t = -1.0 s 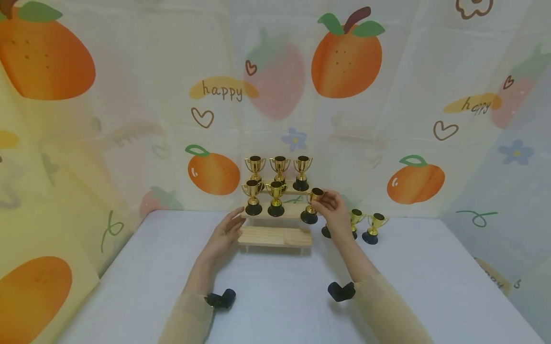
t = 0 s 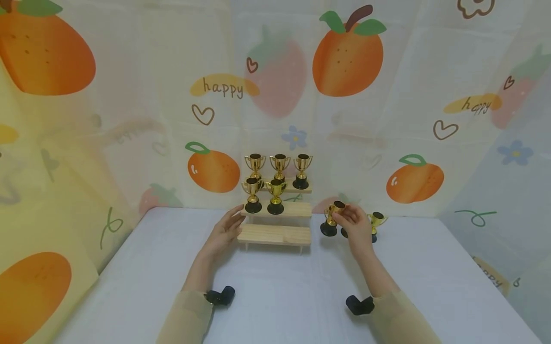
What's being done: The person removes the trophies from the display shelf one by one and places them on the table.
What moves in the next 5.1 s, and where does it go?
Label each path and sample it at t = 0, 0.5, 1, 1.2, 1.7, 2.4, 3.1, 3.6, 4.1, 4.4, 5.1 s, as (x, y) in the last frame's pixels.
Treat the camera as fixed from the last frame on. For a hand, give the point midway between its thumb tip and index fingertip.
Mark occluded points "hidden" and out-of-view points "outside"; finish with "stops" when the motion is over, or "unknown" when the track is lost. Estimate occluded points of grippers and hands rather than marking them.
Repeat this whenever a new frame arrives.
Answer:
small gold trophy with black base: (333, 218) (334, 226) (333, 232) stops
right hand: (332, 210) (333, 218) (332, 223) (331, 224) (331, 226) (330, 228) (330, 228) (330, 225) (333, 219) (334, 213) (299, 189)

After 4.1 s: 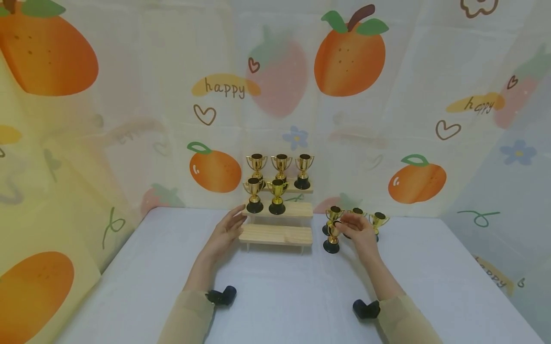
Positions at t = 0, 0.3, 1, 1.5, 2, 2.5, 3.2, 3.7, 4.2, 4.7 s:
small gold trophy with black base: (277, 197) (277, 197) (277, 197) (277, 197) (278, 197) (277, 197) (282, 198) (295, 200) (317, 200) (348, 203)
right hand: (335, 219) (336, 213) (300, 189) (280, 186) (273, 185) (272, 186) (277, 186) (292, 189) (316, 191) (345, 195)

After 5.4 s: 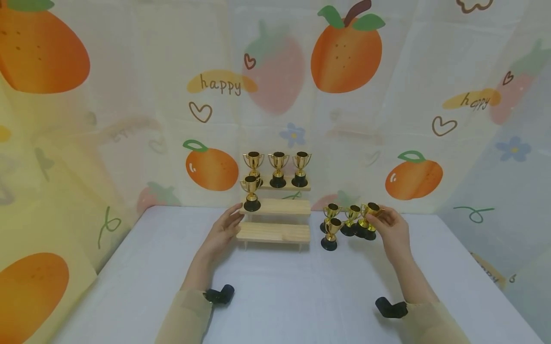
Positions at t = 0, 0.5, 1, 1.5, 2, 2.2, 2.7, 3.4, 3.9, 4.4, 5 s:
small gold trophy with black base: (367, 220) (359, 229) (353, 234) stops
right hand: (364, 209) (356, 220) (352, 224) (351, 225) (349, 226) (349, 227) (349, 227) (352, 225) (355, 220) (360, 211) (326, 200)

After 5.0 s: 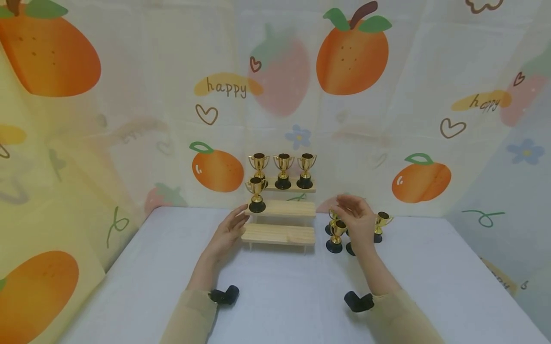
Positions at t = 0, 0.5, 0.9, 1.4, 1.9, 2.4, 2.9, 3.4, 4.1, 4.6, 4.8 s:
small gold trophy with black base: (257, 195) (257, 195) (257, 195) (257, 195) (256, 195) (255, 196) (255, 196) (257, 198) (279, 200) (296, 199) (302, 200)
right hand: (331, 202) (289, 195) (272, 189) (259, 183) (253, 183) (251, 185) (252, 185) (253, 187) (277, 189) (295, 188) (302, 189)

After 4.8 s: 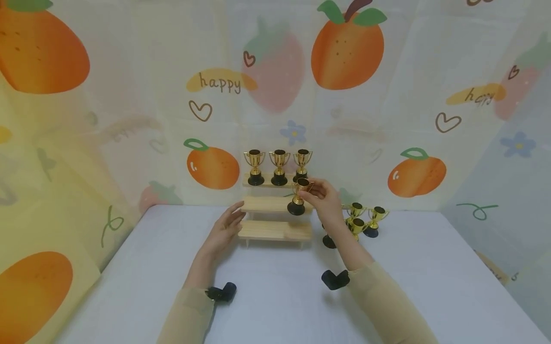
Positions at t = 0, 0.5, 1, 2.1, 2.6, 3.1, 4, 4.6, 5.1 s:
small gold trophy with black base: (299, 197) (316, 198) (340, 196) (380, 209) (388, 217) (384, 229) (377, 238) stops
right hand: (298, 185) (317, 187) (342, 186) (383, 200) (389, 206) (383, 218) (377, 226) stops

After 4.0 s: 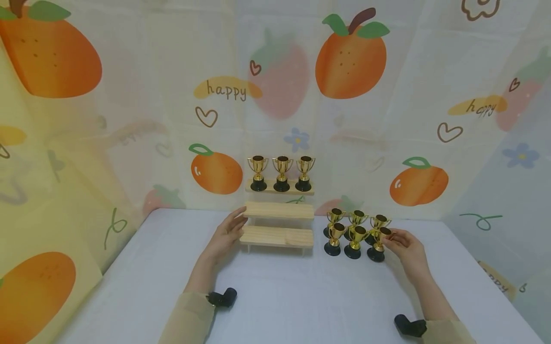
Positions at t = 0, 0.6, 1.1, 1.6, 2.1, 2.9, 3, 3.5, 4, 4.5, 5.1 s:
right hand: (379, 234) (378, 235) (378, 235) (378, 234) (381, 230) (375, 196) (368, 192) (331, 180) (314, 169) (311, 159) (308, 160)

